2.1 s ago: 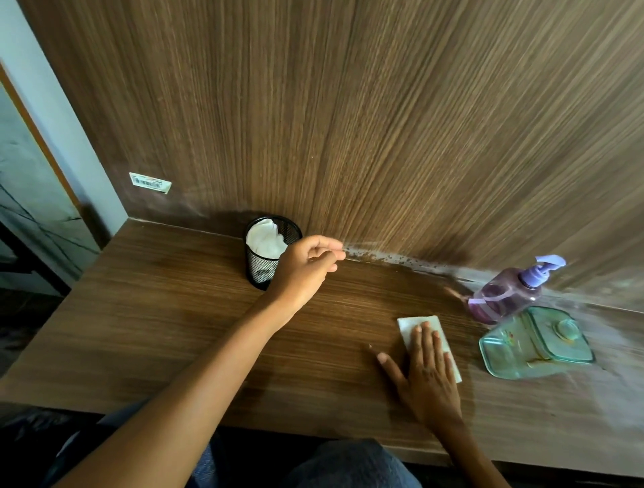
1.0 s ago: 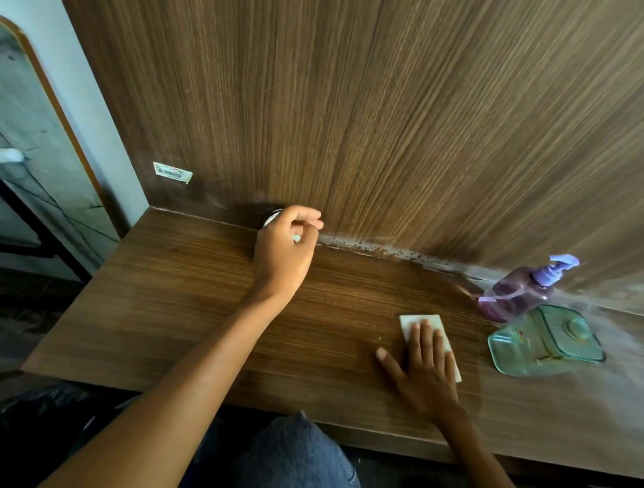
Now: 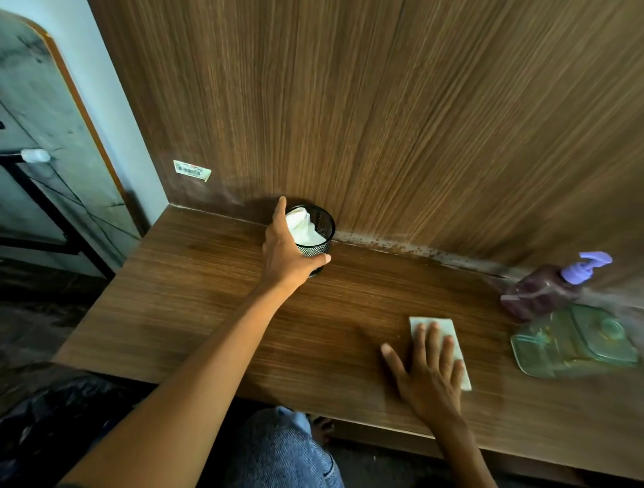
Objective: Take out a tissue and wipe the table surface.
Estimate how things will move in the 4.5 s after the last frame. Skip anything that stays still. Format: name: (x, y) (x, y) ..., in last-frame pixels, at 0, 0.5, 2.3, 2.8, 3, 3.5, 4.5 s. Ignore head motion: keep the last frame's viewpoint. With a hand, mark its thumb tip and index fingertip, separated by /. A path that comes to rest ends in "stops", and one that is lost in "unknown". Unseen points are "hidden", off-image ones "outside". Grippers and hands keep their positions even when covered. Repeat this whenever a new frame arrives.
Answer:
folded white tissue: (440, 349) (376, 333) (285, 307) (404, 371) (293, 333) (299, 368) (474, 355)
black mesh tissue holder: (310, 237) (307, 237) (222, 211) (252, 245) (267, 251) (288, 259) (298, 260)
left hand: (330, 258)/(282, 198) (328, 251)/(284, 209) (259, 229)/(203, 184) (280, 263)/(240, 210) (291, 269)/(254, 215) (306, 281)/(273, 228) (313, 281)/(275, 215)
right hand: (383, 342)/(425, 321) (358, 337)/(390, 301) (249, 349)/(265, 297) (349, 379)/(404, 351) (248, 355)/(278, 314) (294, 417)/(288, 372) (465, 374)/(462, 352)

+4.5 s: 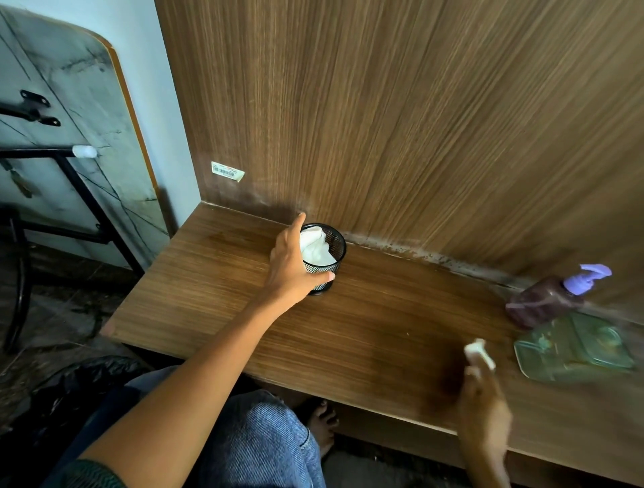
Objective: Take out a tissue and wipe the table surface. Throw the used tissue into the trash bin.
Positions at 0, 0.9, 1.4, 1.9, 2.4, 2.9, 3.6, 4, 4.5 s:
folded white tissue: (479, 354) (330, 329) (309, 354) (310, 353) (265, 344) outside hidden hidden hidden
left hand: (333, 277)/(302, 215) (307, 346)/(309, 346) (284, 347)/(279, 337) (286, 342)/(278, 344) (268, 346)/(265, 341) outside (14, 452)/(28, 432) (173, 310)/(189, 292) (331, 286)/(312, 239)
right hand: (470, 371)/(468, 352) (332, 319)/(329, 309) (322, 362)/(340, 320) (332, 345)/(325, 347) (266, 354)/(267, 329) (2, 432)/outside (57, 413)/(38, 419) (205, 310)/(179, 306) (532, 348)/(519, 335)

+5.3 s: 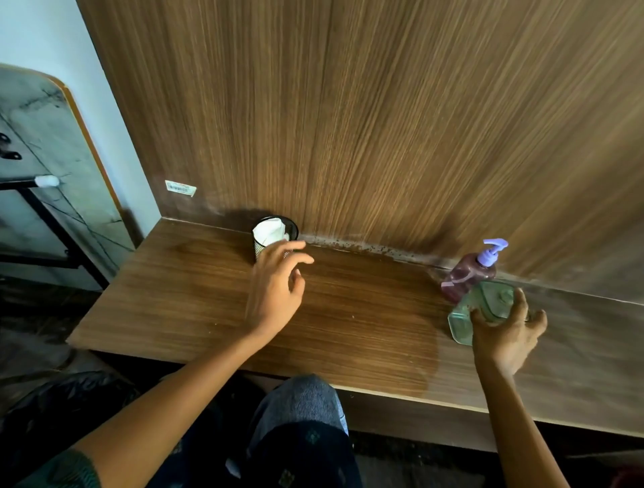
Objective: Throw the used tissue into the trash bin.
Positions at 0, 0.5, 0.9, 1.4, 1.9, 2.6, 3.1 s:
green translucent square bottle: (483, 312) (427, 294) (298, 297) (46, 350) (75, 432) (116, 460) (122, 453)
left hand: (294, 271)/(307, 258) (333, 279)/(352, 258) (295, 331)/(309, 239) (35, 378)/(22, 299) (75, 440)/(44, 420) (93, 473)/(87, 445) (110, 445)/(106, 442)
right hand: (473, 311)/(516, 290) (418, 310)/(456, 267) (276, 329)/(297, 262) (91, 349)/(103, 273) (69, 381)/(80, 312) (72, 362)/(94, 312) (74, 361)/(95, 311)

